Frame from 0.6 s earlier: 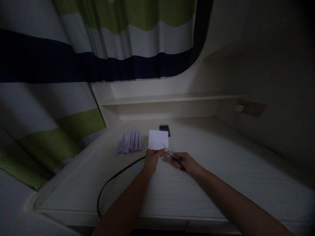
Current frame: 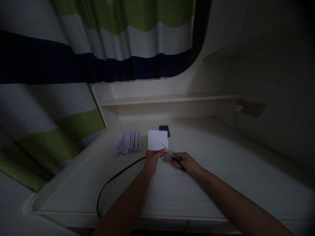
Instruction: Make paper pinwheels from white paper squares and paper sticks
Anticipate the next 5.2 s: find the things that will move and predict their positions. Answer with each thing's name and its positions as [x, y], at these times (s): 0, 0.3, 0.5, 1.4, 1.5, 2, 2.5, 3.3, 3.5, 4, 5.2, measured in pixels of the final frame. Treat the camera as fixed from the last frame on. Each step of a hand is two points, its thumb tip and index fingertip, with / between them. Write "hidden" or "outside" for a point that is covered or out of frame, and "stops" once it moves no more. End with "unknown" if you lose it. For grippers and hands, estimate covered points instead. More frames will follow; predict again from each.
white paper square: [158, 140] [158, 140] [157, 141] [172, 155] [172, 153] [174, 142] [158, 139] stops
black-handled scissors: [174, 157] [174, 157] [173, 159] [184, 148] [184, 148] [188, 146] [179, 150] [172, 156] stops
left hand: [165, 149]/[165, 147] [162, 147]/[163, 146] [159, 145]/[159, 145] [170, 157]/[171, 154] [169, 155]/[170, 152] [171, 154]/[172, 152] [163, 148]/[165, 150] stops
right hand: [170, 162]/[173, 163] [170, 162]/[173, 163] [171, 162]/[173, 164] [179, 152]/[178, 146] [178, 154]/[177, 147] [180, 148]/[182, 143] [173, 154]/[174, 149] [170, 159]/[168, 159] stops

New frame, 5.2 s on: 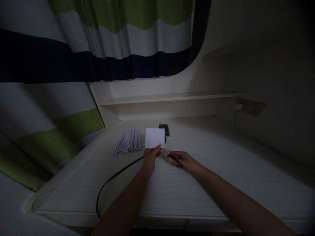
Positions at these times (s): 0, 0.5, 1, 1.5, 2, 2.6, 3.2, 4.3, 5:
white paper square: [155, 138] [156, 138] [156, 138] [157, 138] [159, 143] [160, 144] [160, 144] [160, 145] [144, 141]
black-handled scissors: [171, 155] [172, 155] [172, 155] [173, 156] [180, 156] [180, 156] [181, 157] [180, 156] [182, 150]
left hand: [160, 146]/[162, 149] [161, 146]/[163, 150] [161, 146]/[163, 150] [159, 145]/[161, 147] [156, 143]/[157, 141] [156, 145]/[158, 142] [158, 145]/[159, 142] [160, 148]/[161, 144] [146, 142]/[143, 140]
right hand: [169, 160]/[167, 158] [169, 160]/[167, 157] [169, 159]/[168, 158] [170, 159]/[168, 157] [177, 161]/[174, 158] [181, 162]/[176, 160] [181, 163]/[176, 160] [180, 164]/[178, 162] [185, 154]/[184, 153]

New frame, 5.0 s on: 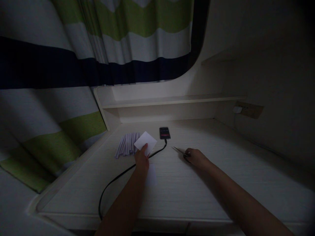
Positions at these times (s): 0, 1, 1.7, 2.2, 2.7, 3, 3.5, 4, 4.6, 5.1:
white paper square: [146, 144] hidden [162, 148] [172, 154] [170, 155] [170, 155] [170, 155] [173, 156] stops
black-handled scissors: [183, 153] [175, 163] [175, 168] stops
right hand: [186, 156]/[185, 156] [177, 168]/[178, 168] [178, 152]/[176, 156] [180, 149]/[179, 150] [178, 157]/[174, 154] [177, 157]/[173, 156] [177, 157]/[173, 155] [177, 153]/[176, 158] [176, 156]/[177, 161] [177, 152]/[177, 158]

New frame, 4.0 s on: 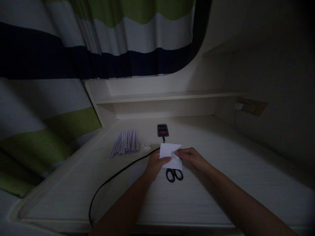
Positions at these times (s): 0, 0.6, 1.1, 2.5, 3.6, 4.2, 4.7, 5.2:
white paper square: [171, 156] [171, 156] [171, 154] [169, 154] [173, 156] [172, 154] [171, 156] [175, 163]
left hand: [172, 159]/[172, 154] [170, 155]/[172, 153] [170, 154]/[172, 153] [170, 156]/[172, 153] [172, 158]/[172, 156] [170, 156]/[172, 155] [171, 158]/[171, 158] [174, 164]/[173, 165]
right hand: [176, 153]/[175, 159] [175, 157]/[175, 161] [175, 152]/[175, 158] [176, 158]/[174, 159] [174, 156]/[177, 157] [173, 155]/[175, 157] [179, 148]/[177, 148] [178, 151]/[177, 151]

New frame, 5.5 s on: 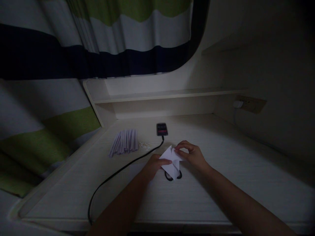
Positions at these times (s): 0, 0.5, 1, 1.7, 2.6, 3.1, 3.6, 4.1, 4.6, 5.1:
white paper square: [172, 161] [170, 163] [170, 164] [169, 163] [170, 165] [170, 165] [169, 154] [169, 153] [170, 156] [174, 164]
left hand: [171, 162]/[172, 162] [170, 162]/[171, 159] [171, 163]/[171, 162] [170, 161]/[170, 159] [172, 165]/[171, 165] [172, 165]/[168, 159] [170, 155]/[171, 153] [169, 156]/[170, 154] [170, 159]/[171, 158] [173, 167]/[172, 166]
right hand: [176, 150]/[175, 151] [175, 159]/[172, 160] [175, 163]/[172, 164] [177, 164]/[173, 165] [173, 163]/[171, 161] [175, 166]/[172, 164] unknown

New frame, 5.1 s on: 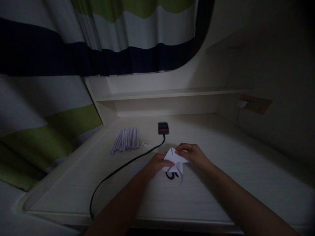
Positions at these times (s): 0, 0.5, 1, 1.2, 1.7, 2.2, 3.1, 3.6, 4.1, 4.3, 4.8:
white paper square: [175, 163] [173, 164] [173, 164] [173, 164] [173, 163] [173, 162] [172, 153] [171, 150] [171, 155] [175, 160] [175, 163]
left hand: [174, 165]/[174, 165] [172, 165]/[173, 164] [172, 164]/[173, 162] [172, 164]/[173, 162] [172, 161]/[172, 161] [172, 163]/[172, 164] [169, 152]/[171, 152] [171, 154]/[172, 152] [170, 157]/[172, 156] [173, 163]/[172, 164] [173, 166]/[174, 165]
right hand: [176, 152]/[176, 152] [178, 161]/[174, 161] [178, 163]/[173, 164] [178, 162]/[174, 166] [179, 162]/[172, 166] [176, 156]/[174, 157] [176, 155]/[176, 154] [172, 153]/[173, 153] unknown

